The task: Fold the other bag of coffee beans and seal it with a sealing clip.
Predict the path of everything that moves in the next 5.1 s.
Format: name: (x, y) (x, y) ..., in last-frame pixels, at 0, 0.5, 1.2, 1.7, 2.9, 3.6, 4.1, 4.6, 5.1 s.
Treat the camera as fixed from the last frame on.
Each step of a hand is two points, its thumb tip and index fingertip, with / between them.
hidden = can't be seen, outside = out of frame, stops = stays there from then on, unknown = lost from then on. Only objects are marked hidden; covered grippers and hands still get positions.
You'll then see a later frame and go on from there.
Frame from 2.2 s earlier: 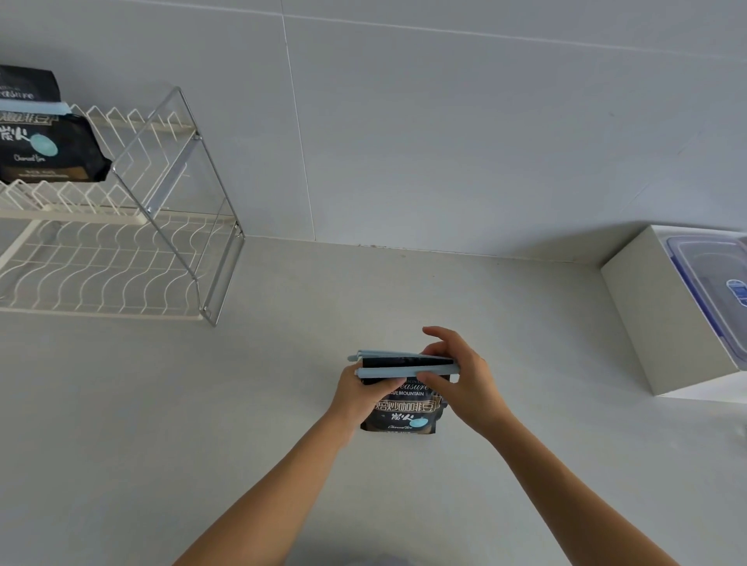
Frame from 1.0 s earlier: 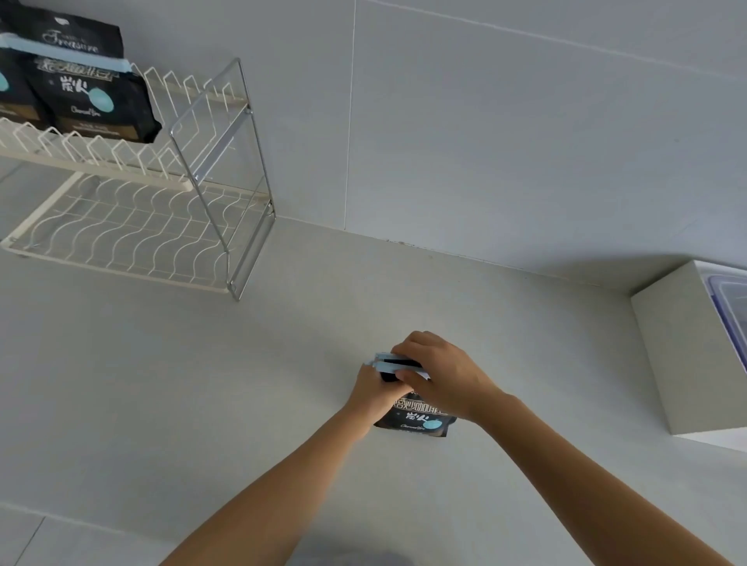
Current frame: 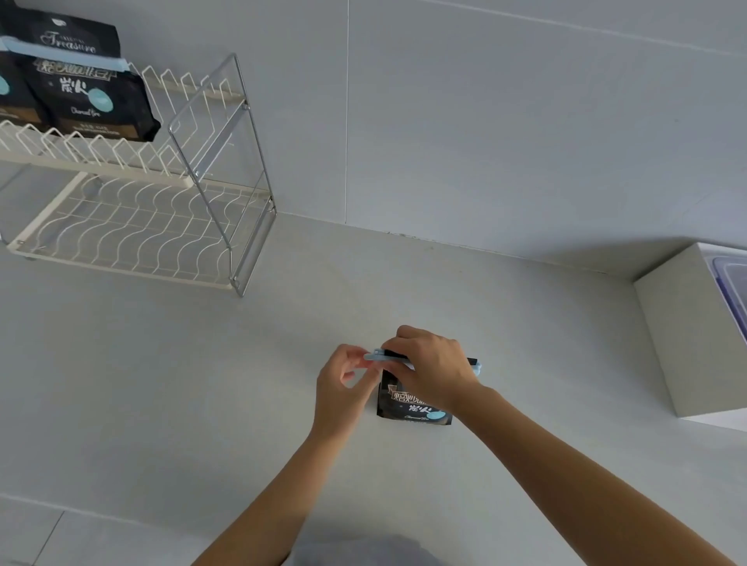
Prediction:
light blue sealing clip: (423, 363) (425, 363) (428, 361) (428, 360) (428, 363) (435, 371) (413, 375) (429, 376) (414, 370)
left hand: (382, 365)/(373, 360) (374, 358)/(366, 370) (375, 354)/(366, 367) (374, 355)/(367, 367) (378, 358)/(368, 371) (383, 350)/(392, 366) (382, 357)/(389, 368) (395, 357)/(394, 370) (373, 354)/(377, 359)
right hand: (378, 355)/(384, 356) (380, 357)/(386, 355) (383, 351)/(389, 352) (381, 350)/(396, 354) (381, 348)/(390, 354) (388, 352)/(392, 359) (382, 350)/(384, 342) (400, 360)/(404, 364) (413, 358)/(404, 350)

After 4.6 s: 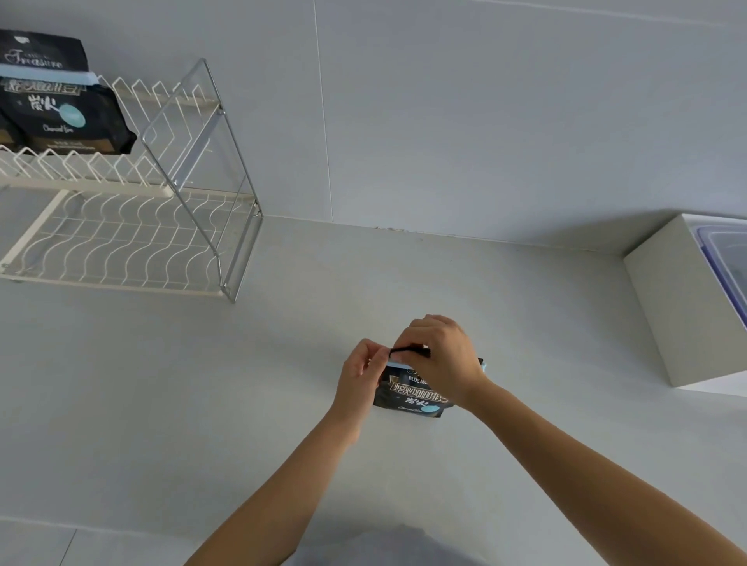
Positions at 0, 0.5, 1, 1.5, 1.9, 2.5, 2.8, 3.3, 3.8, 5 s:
black coffee bean bag: (414, 389) (408, 379) (428, 376) (428, 389) (430, 395) (425, 395) (422, 392) (413, 384) (412, 391) (409, 386)
light blue sealing clip: (424, 366) (409, 361) (438, 352) (448, 365) (445, 366) (441, 368) (439, 369) (421, 359) (420, 371) (410, 363)
left hand: (389, 350)/(389, 363) (368, 349)/(372, 354) (447, 348)/(439, 334) (464, 352)/(440, 356) (459, 359)/(437, 368) (458, 357)/(429, 365) (452, 350)/(428, 358) (406, 350)/(398, 352) (398, 366)/(393, 365) (389, 369)/(377, 357)
right hand: (394, 352)/(398, 356) (406, 349)/(397, 342) (467, 352)/(460, 341) (460, 334)/(452, 339) (468, 352)/(457, 353) (452, 334)/(443, 351) (451, 329)/(441, 342) (430, 357)/(430, 348) (437, 355)/(437, 361) (430, 368)/(453, 330)

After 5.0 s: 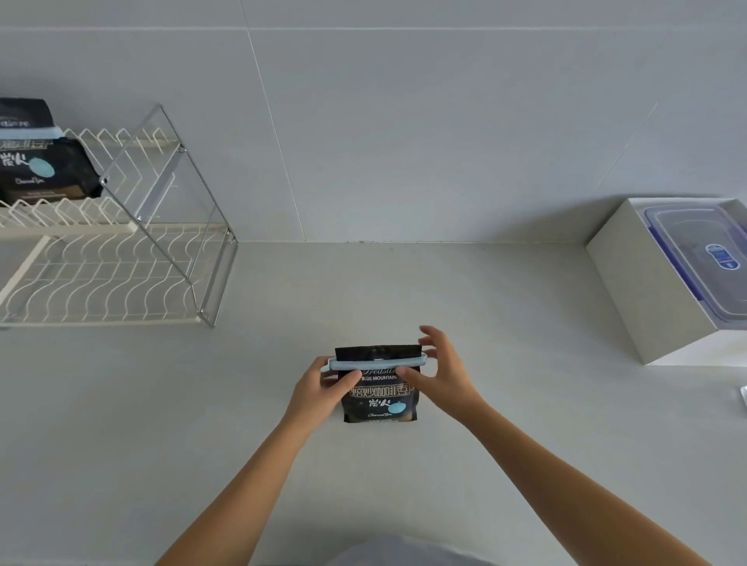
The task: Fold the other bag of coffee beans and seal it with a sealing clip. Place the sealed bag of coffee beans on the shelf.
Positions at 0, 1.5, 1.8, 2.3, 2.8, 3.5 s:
black coffee bean bag: (379, 387) (153, 267) outside (31, 120) (105, 148) (74, 134)
light blue sealing clip: (376, 364) (110, 219) outside outside (79, 118) (45, 95)
left hand: (359, 373)/(349, 363) (128, 292)/(88, 269) outside (20, 150)/outside (70, 149)/(50, 127) (106, 161)/(86, 127)
right hand: (397, 368)/(418, 329) (204, 250)/(215, 236) (44, 150)/(71, 131) (56, 121)/(83, 88) (124, 140)/(146, 111) (81, 144)/(92, 105)

